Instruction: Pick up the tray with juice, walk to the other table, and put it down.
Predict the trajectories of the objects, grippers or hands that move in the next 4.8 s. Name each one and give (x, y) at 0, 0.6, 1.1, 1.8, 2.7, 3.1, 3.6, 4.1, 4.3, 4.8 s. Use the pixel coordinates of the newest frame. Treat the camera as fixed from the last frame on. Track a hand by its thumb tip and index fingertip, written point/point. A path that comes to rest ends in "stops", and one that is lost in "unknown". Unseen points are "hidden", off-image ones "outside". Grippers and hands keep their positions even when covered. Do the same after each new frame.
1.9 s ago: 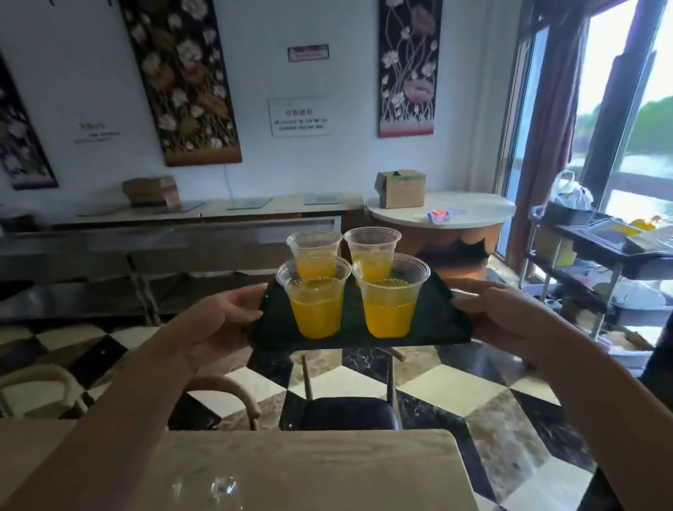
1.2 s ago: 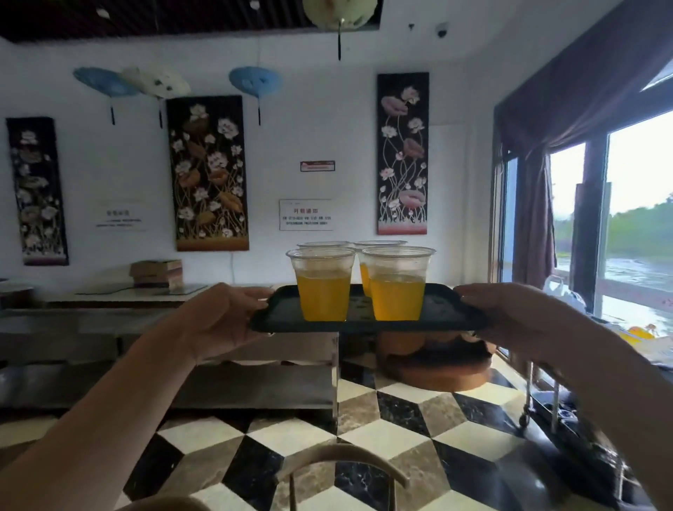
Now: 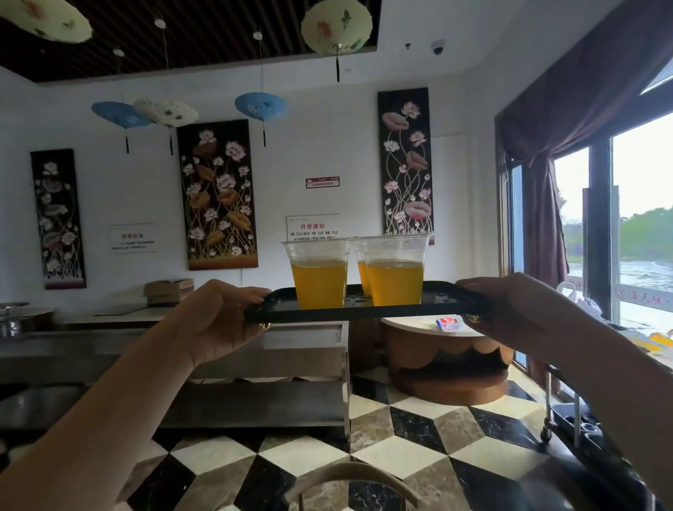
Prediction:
dark green tray with four cups of juice: (362, 303) (362, 335) (319, 387) outside hidden hidden hidden hidden hidden hidden
left hand: (263, 309)/(277, 298) (257, 344)/(275, 332) (168, 404)/(204, 385) outside unknown
right hand: (461, 293)/(455, 290) (457, 322)/(441, 310) (444, 375)/(423, 361) (449, 464)/(412, 447) unknown

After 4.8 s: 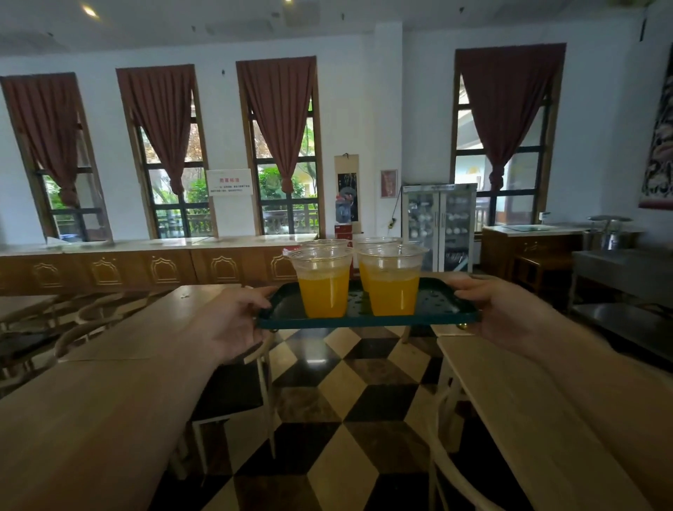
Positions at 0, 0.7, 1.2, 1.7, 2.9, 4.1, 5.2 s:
dark green tray with four cups of juice: (364, 303) (349, 248) (365, 234) (368, 225) (401, 214) (433, 211) (460, 239)
left hand: (274, 310)/(286, 295) (303, 246)/(311, 244) (332, 234)/(338, 232) (342, 224)/(348, 221) (381, 213)/(385, 211) (421, 209)/(428, 206) (451, 237)/(459, 233)
right hand: (458, 297)/(438, 282) (395, 245)/(391, 240) (398, 232)/(394, 230) (394, 225)/(393, 222) (419, 214)/(419, 212) (444, 212)/(445, 210) (466, 241)/(473, 238)

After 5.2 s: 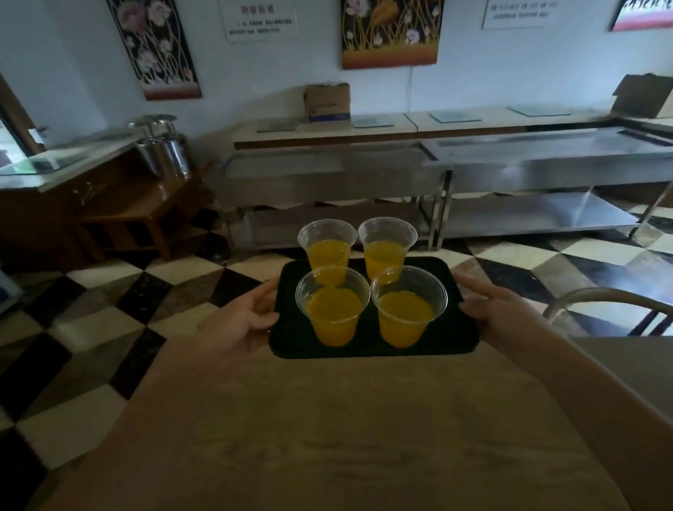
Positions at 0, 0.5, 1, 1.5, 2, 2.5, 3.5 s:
dark green tray with four cups of juice: (370, 308) (359, 361) (357, 420) (360, 477) (361, 479) (356, 442) (356, 444)
left hand: (281, 320)/(287, 280) (287, 381)/(289, 346) (290, 435)/(293, 402) (293, 502)/(297, 464) (296, 504)/(296, 465) (297, 456)/(299, 419) (296, 486)/(286, 468)
right hand: (466, 308)/(452, 278) (433, 365)/(426, 334) (426, 429)/(420, 397) (430, 492)/(425, 453) (430, 494)/(424, 452) (418, 459)/(415, 425) (418, 499)/(412, 476)

